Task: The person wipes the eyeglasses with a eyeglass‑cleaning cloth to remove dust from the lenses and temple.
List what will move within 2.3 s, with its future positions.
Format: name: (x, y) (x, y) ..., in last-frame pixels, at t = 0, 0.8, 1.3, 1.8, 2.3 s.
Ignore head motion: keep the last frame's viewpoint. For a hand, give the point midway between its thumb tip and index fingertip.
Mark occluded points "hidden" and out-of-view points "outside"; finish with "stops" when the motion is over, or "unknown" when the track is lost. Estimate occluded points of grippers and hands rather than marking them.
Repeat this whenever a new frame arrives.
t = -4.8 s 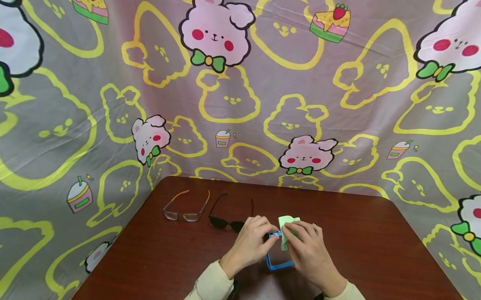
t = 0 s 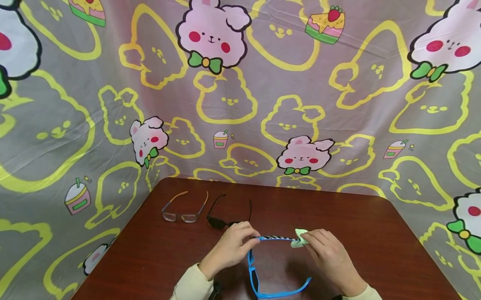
blue-framed sunglasses: (253, 268) (239, 266) (227, 274) (223, 282) (222, 281)
light green cleaning cloth: (300, 238) (305, 240) (313, 240) (318, 246) (318, 244)
left hand: (261, 241) (240, 241) (222, 246) (208, 254) (201, 260)
right hand: (302, 239) (308, 236) (316, 241) (321, 247) (322, 246)

